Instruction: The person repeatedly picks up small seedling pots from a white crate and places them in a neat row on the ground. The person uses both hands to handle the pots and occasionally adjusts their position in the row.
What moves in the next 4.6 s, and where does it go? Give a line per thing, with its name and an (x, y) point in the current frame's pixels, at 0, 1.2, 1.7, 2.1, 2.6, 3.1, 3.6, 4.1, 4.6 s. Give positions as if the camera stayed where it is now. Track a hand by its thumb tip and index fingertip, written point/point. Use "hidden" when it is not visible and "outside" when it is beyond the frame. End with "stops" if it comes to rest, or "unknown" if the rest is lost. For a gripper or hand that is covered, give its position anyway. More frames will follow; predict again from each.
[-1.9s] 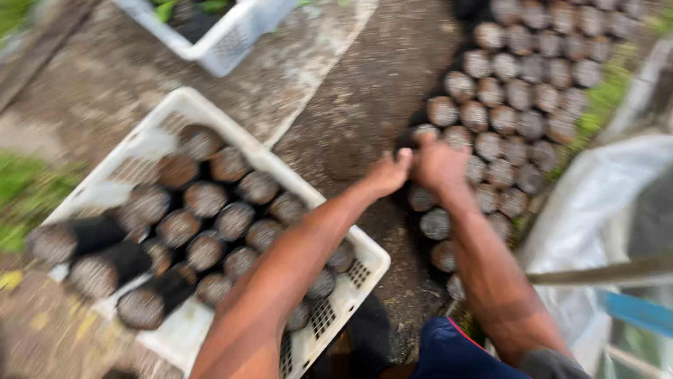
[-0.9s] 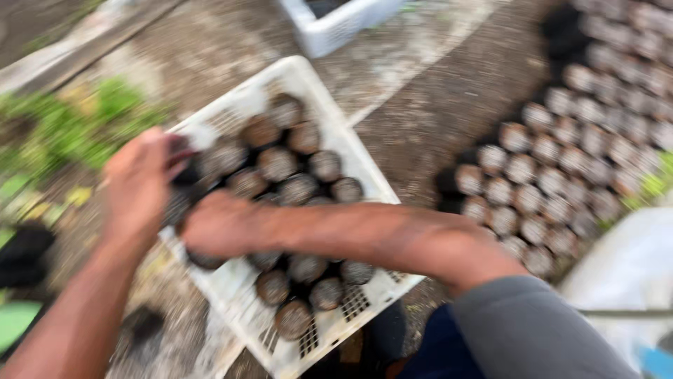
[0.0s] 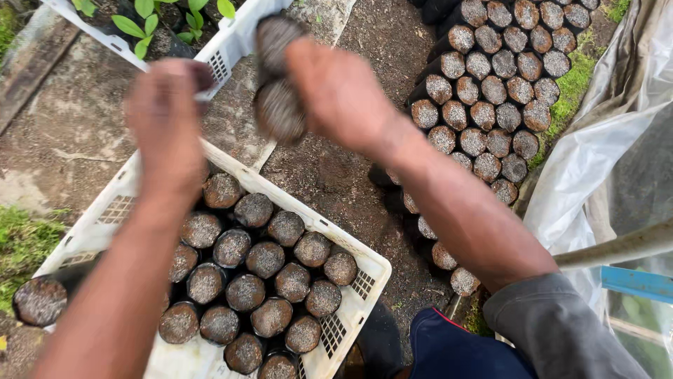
soil-filled black seedling pot: (278, 44) (431, 11) hidden hidden hidden hidden hidden hidden hidden
soil-filled black seedling pot: (281, 109) (425, 43) hidden hidden hidden hidden hidden hidden hidden
soil-filled black seedling pot: (47, 298) (47, 298) (47, 298) (32, 291) (78, 250) (362, 52) (417, 63) hidden hidden
left hand: (178, 71)/(200, 85) (380, 124)/(375, 130) (223, 138)/(221, 147) outside outside (293, 136)/(289, 130) (280, 142)/(279, 139) (128, 186)/(128, 185) (166, 200)/(159, 194)
right hand: (301, 88)/(298, 71) (439, 24)/(447, 6) (240, 73)/(243, 73) (50, 267)/(88, 254) (126, 222)/(141, 218) (378, 46)/(381, 59) (431, 68)/(437, 68) (348, 46)/(345, 46) (204, 175)/(220, 171)

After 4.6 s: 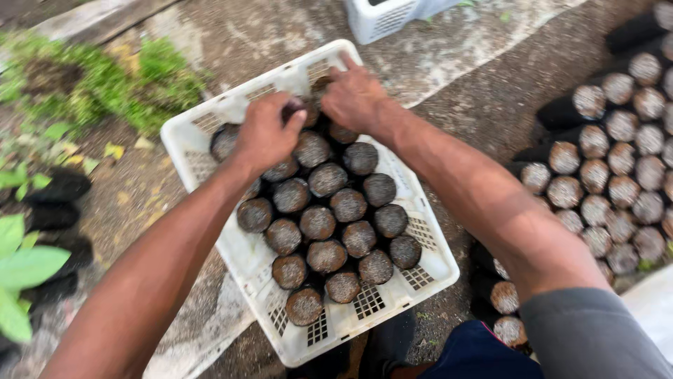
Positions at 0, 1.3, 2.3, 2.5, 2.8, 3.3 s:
soil-filled black seedling pot: (326, 89) (353, 57) (563, 126) (557, 123) hidden hidden
soil-filled black seedling pot: (343, 128) (358, 127) (528, 150) (526, 146) hidden hidden
left hand: (302, 114)/(298, 106) (287, 33)/(290, 30) (505, 175)/(516, 129) (499, 177)/(512, 138) (464, 136)/(478, 128) (253, 104)/(257, 94)
right hand: (336, 111)/(349, 115) (368, 88)/(365, 88) (551, 134)/(558, 132) (543, 130)/(555, 126) (529, 124)/(552, 114) (333, 123)/(328, 126)

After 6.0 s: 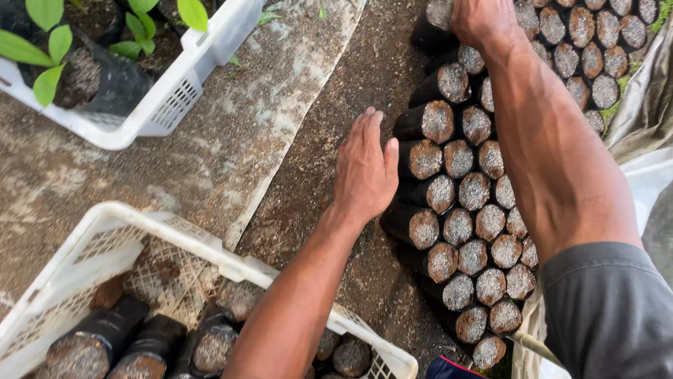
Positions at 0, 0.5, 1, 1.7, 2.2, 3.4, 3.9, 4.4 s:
soil-filled black seedling pot: (240, 300) (240, 300) (240, 300) (237, 290) (242, 281) (438, 44) hidden hidden
soil-filled black seedling pot: (213, 345) (213, 345) (213, 345) (213, 345) (213, 339) (417, 89) (408, 100) (408, 100)
left hand: (393, 142)/(376, 113) (400, 141)/(381, 115) (268, 172)/(283, 160) outside/(150, 359) (149, 337)/(167, 312) (378, 135)/(364, 106) (316, 130)/(308, 109) (109, 368)/(113, 337)

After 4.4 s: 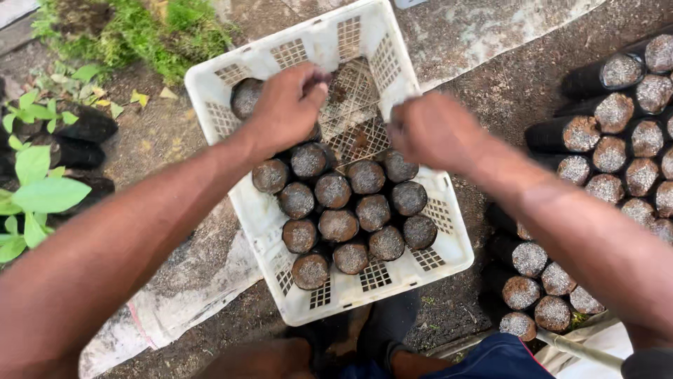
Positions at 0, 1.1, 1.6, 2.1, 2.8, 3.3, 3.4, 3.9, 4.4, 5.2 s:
soil-filled black seedling pot: (401, 165) (405, 146) (556, 100) (546, 145) (535, 145) (541, 149) (541, 149) (541, 149) hidden hidden
soil-filled black seedling pot: (366, 176) (363, 180) (505, 124) (499, 159) (494, 158) (511, 113) (534, 98) (568, 98) hidden hidden
left hand: (322, 87)/(326, 80) (387, 60)/(395, 54) (489, 77)/(487, 80) (489, 154)/(483, 147) (466, 128)/(479, 114) (482, 123)/(497, 99) (484, 123)/(502, 94) (473, 114)/(492, 97) (406, 45)/(423, 35) (385, 100)/(404, 92)
right hand: (399, 129)/(405, 133) (387, 168)/(395, 164) (540, 112)/(542, 106) (519, 148)/(534, 150) (513, 153)/(512, 143) (535, 113)/(540, 113) (564, 91)/(567, 94) (589, 105)/(616, 96) (518, 81)/(517, 77) (402, 190)/(419, 181)

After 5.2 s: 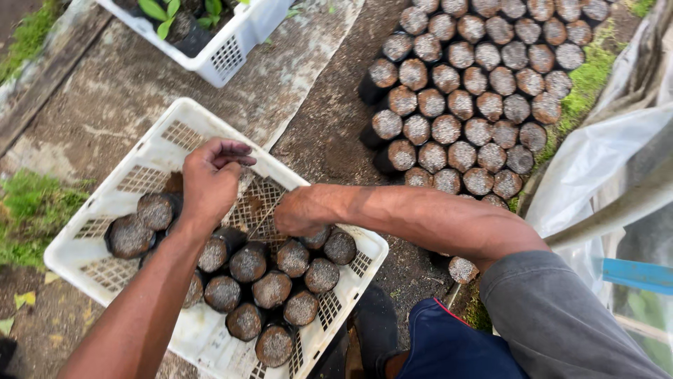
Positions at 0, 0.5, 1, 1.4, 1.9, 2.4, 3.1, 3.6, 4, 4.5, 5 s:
soil-filled black seedling pot: (313, 234) (305, 138) (364, 102) (361, 100) hidden hidden hidden hidden hidden hidden hidden
black seedling pot with dark soil: hidden hidden hidden outside outside outside outside (89, 370) outside stops
left hand: (236, 166)/(246, 152) (269, 104)/(276, 91) (362, 106)/(348, 100) (355, 101)/(344, 91) (151, 197)/(172, 178) outside (138, 377)/outside (120, 355)/(71, 374) outside outside outside
right hand: (308, 219)/(314, 204) (331, 121)/(328, 124) (371, 94)/(384, 93) (360, 85)/(375, 73) (349, 85)/(362, 87) (268, 176)/(255, 167) (278, 230)/(296, 210) (296, 226)/(308, 210) (326, 235)/(321, 232) (313, 213)/(321, 206) outside/(445, 372)

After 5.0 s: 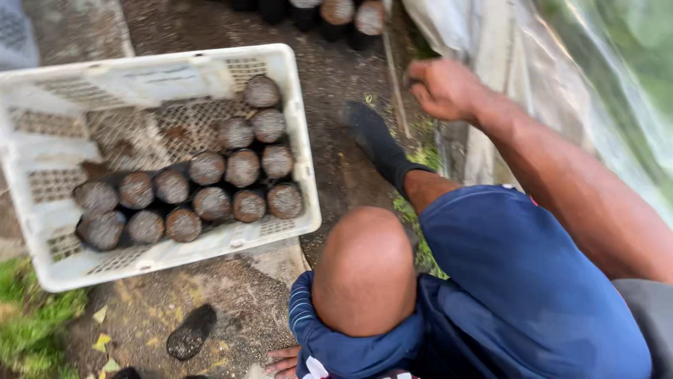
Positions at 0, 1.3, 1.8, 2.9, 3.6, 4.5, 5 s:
thin bamboo stick: (395, 84) (392, 81) (394, 64) (396, 77) stops
left hand: (254, 348)/(224, 365) (307, 314)/(287, 313) (278, 294)/(272, 286) (359, 51)/(321, 22) (335, 30)/outside (348, 30)/(290, 3) (347, 34)/(289, 3)
right hand: (420, 90)/(412, 86) (403, 143)/(407, 132) (403, 109)/(406, 101) (364, 48)/(387, 8) (368, 48)/(389, 13) outside outside

